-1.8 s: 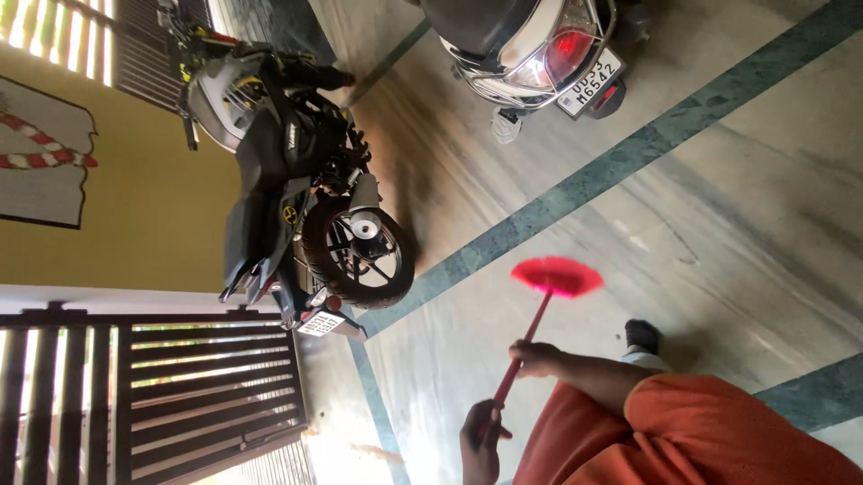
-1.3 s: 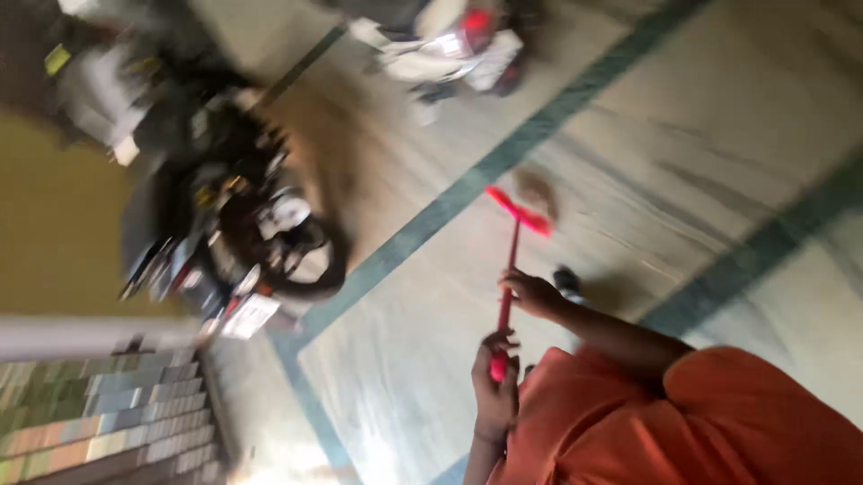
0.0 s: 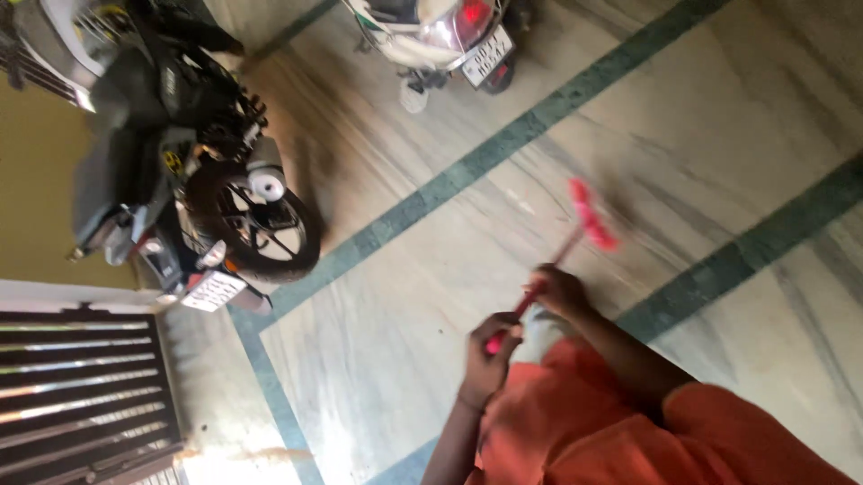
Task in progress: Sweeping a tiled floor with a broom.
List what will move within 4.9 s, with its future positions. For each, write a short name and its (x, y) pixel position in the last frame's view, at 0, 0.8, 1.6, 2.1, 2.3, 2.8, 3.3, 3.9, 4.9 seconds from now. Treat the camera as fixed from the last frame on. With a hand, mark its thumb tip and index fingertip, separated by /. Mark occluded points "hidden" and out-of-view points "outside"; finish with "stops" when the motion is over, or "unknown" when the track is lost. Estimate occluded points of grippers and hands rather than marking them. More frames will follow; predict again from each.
pink broom: (554, 265) (510, 218) (510, 216) (546, 198) (596, 181) (549, 205) (556, 193) (494, 271) (595, 221)
left hand: (517, 330)/(520, 331) (476, 254)/(482, 254) (454, 243)/(462, 242) (463, 237)/(468, 236) (511, 225)/(517, 222) (526, 222)/(527, 224) (530, 219)/(527, 221) (470, 310)/(473, 305) (540, 273)/(541, 265)
right hand: (524, 289)/(537, 286) (487, 266)/(493, 256) (478, 250)/(483, 248) (504, 245)/(510, 238) (547, 224)/(557, 218) (517, 252)/(519, 244) (526, 241)/(532, 234) (478, 304)/(480, 296) (565, 240)/(572, 225)

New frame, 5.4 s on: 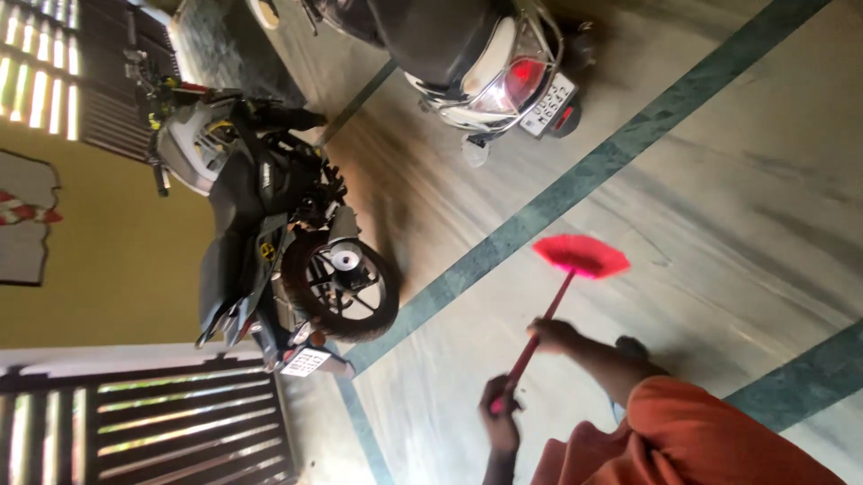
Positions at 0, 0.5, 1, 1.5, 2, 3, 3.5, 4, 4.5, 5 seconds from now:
pink broom: (546, 321) (479, 416) (579, 403) outside (571, 400) (596, 383) (605, 414) outside outside outside
left hand: (510, 385)/(511, 378) outside outside outside outside outside/(539, 475) (531, 484)/(538, 483) outside outside outside
right hand: (534, 349)/(537, 340) (470, 451)/(473, 433) (571, 397)/(569, 382) outside/(474, 481) (553, 415)/(553, 401) (575, 404)/(574, 385) (584, 420)/(584, 406) outside outside outside

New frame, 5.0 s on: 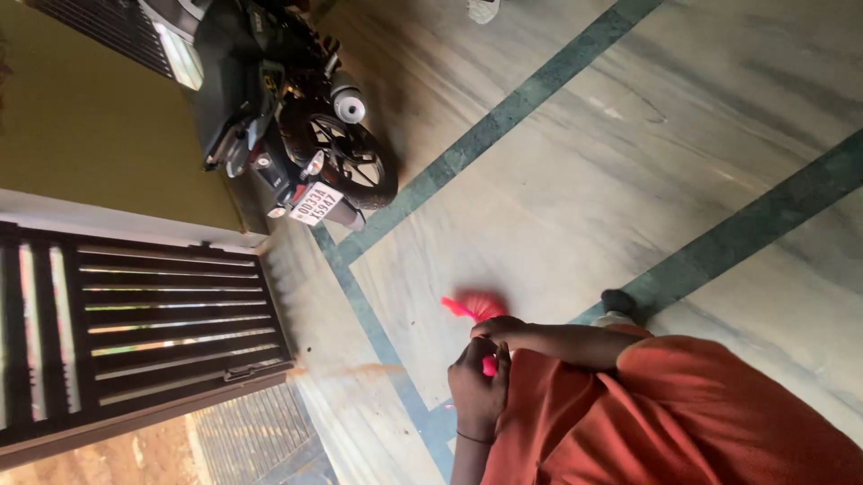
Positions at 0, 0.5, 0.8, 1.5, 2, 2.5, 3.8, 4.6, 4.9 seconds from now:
pink broom: (480, 326) (548, 271) (632, 223) (537, 174) (602, 114) (529, 151) (566, 117) (428, 191) (342, 230)
left hand: (503, 344)/(495, 351) (517, 332)/(521, 326) (549, 285)/(552, 285) (513, 212)/(516, 199) (515, 169)/(524, 157) (508, 178)/(510, 166) (538, 109)/(536, 111) (393, 215)/(395, 207) (336, 244)/(332, 235)
right hand: (484, 349)/(481, 342) (537, 290)/(537, 275) (606, 251)/(608, 235) (523, 218)/(524, 210) (574, 165)/(575, 154) (514, 193)/(518, 189) (547, 168)/(551, 163) (445, 220)/(445, 215) (364, 265)/(371, 254)

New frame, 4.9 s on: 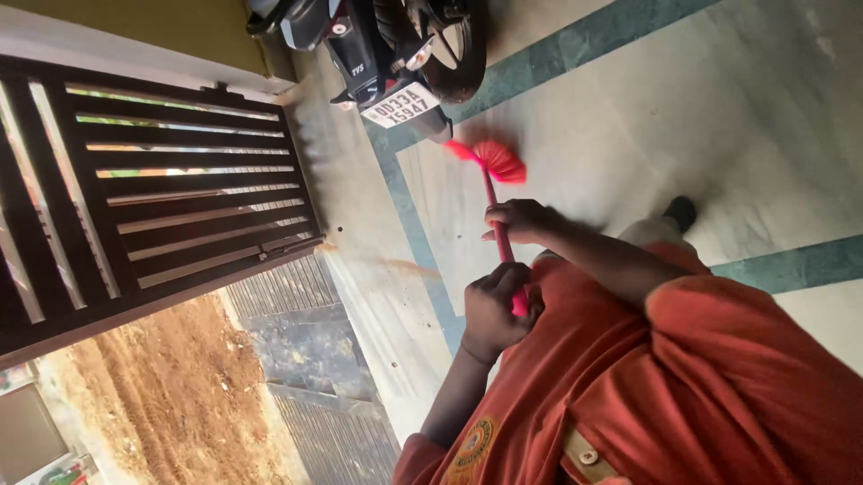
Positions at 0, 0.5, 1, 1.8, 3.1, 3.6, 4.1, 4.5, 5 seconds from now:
pink broom: (495, 216) (640, 160) (547, 132) (435, 256) (836, 304) (717, 393) (632, 475) outside outside
left hand: (531, 293)/(526, 276) (575, 231)/(581, 214) (520, 199)/(518, 190) (482, 345)/(476, 331) (821, 372)/(819, 363) outside/(707, 479) outside outside outside
right hand: (489, 239)/(499, 225) (578, 194)/(603, 165) (514, 182)/(525, 161) (453, 307)/(454, 286) (760, 299)/(772, 284) (650, 358)/(662, 347) (582, 423)/(591, 418) (707, 443)/(733, 427) outside

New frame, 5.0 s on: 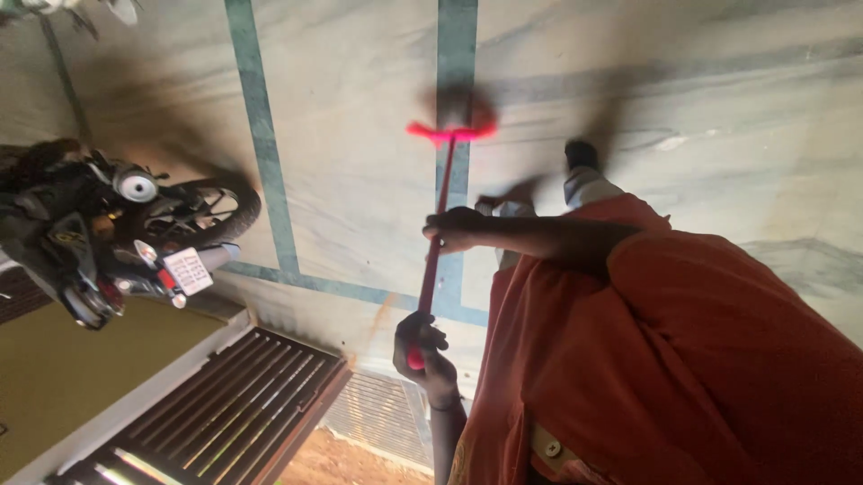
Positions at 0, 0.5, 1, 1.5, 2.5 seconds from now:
pink broom: (438, 226) (597, 75) (657, 225) (617, 173) (697, 149)
left hand: (433, 327)/(437, 317) (550, 165)/(549, 153) (544, 176)/(543, 182) (526, 233)/(533, 224) (530, 264)/(526, 241)
right hand: (434, 258)/(444, 239) (557, 109)/(567, 87) (597, 215)/(603, 211) (582, 159)/(610, 147) (629, 175)/(641, 153)

